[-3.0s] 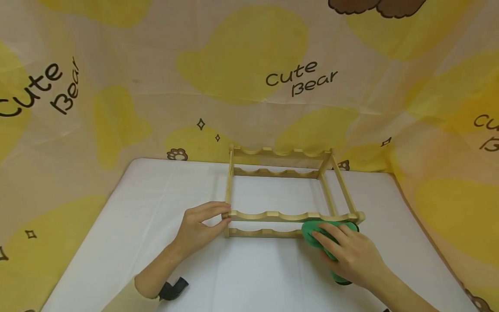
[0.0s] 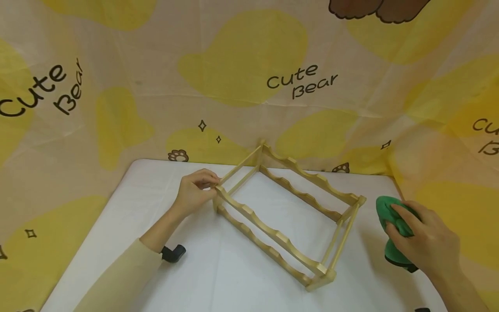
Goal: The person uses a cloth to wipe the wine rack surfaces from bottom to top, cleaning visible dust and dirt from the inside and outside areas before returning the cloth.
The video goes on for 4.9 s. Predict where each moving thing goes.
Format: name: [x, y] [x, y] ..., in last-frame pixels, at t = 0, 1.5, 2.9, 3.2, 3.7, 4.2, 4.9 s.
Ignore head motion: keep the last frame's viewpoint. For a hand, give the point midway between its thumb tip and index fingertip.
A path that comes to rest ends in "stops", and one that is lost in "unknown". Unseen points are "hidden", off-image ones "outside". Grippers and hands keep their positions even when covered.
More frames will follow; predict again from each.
wooden wine rack: [290, 212] [281, 209] [282, 210] [282, 210] [284, 209] [287, 206] [288, 199]
green cleaning cloth: [397, 228] [394, 228] [393, 231] [393, 232] [393, 232] [393, 232] [388, 236]
left hand: [213, 188] [219, 160] [275, 272] [276, 280] [264, 279] [253, 265] [248, 243]
right hand: [392, 214] [387, 215] [387, 218] [386, 218] [386, 218] [387, 218] [381, 223]

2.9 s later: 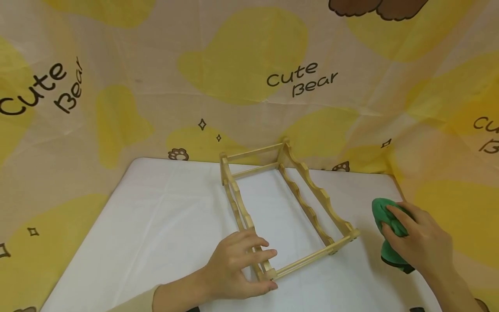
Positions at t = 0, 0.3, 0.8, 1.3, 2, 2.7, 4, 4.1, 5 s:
wooden wine rack: [281, 208] [282, 208] [284, 207] [286, 205] [287, 197] stops
green cleaning cloth: [392, 230] [392, 231] [392, 231] [393, 230] [387, 234] [372, 259] [325, 279] [321, 279] [285, 275]
left hand: [274, 270] [275, 278] [263, 276] [253, 262] [247, 241] stops
right hand: [386, 216] [386, 217] [386, 216] [386, 217] [381, 221] [363, 255] [310, 275] [306, 274] [268, 269]

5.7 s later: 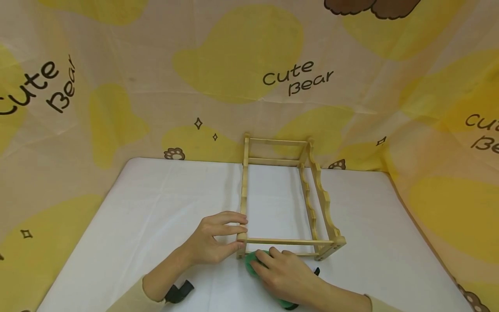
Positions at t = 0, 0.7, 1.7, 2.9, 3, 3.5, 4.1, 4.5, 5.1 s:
green cleaning cloth: [271, 274] [295, 276] [329, 279] [351, 271] [349, 271] [323, 268] [288, 265] [276, 264] [284, 266]
right hand: [252, 268] [279, 268] [316, 273] [340, 264] [338, 264] [311, 262] [275, 261] [263, 259] [272, 259]

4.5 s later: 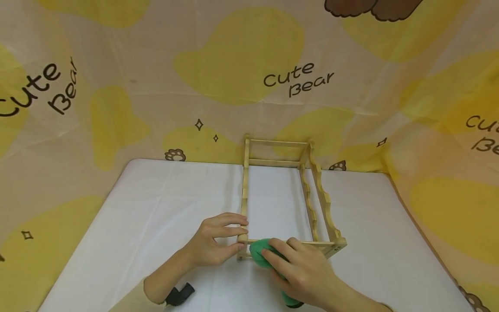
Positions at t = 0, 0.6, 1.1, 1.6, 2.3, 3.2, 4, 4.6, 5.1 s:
wooden wine rack: [285, 196] [285, 196] [285, 196] [285, 196] [285, 196] [285, 197] [286, 207] [287, 220] [283, 217]
green cleaning cloth: [277, 265] [285, 267] [310, 269] [332, 271] [353, 273] [370, 271] [384, 254] [385, 244] [385, 238]
left hand: [244, 240] [245, 242] [246, 242] [246, 242] [247, 241] [247, 240] [232, 242] [217, 233] [212, 217]
right hand: [263, 260] [273, 260] [297, 262] [320, 265] [344, 265] [360, 262] [376, 240] [377, 229] [377, 221]

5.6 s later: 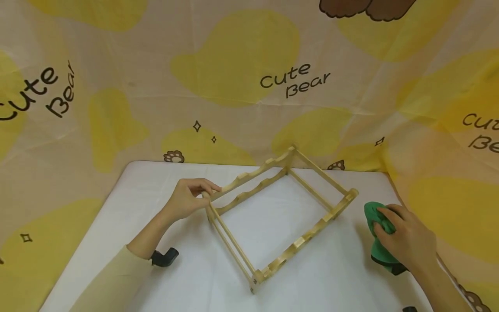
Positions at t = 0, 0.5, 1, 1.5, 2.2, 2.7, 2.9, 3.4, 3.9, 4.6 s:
green cleaning cloth: [384, 234] [386, 234] [385, 234] [384, 235] [384, 234] [385, 231] [387, 230] [386, 227] [380, 222] [369, 220]
left hand: [207, 199] [210, 204] [246, 252] [263, 274] [252, 271] [240, 269] [234, 263] [221, 247] [215, 237] [213, 235]
right hand: [377, 218] [378, 219] [378, 219] [377, 220] [377, 219] [379, 216] [380, 216] [379, 213] [374, 208] [361, 205]

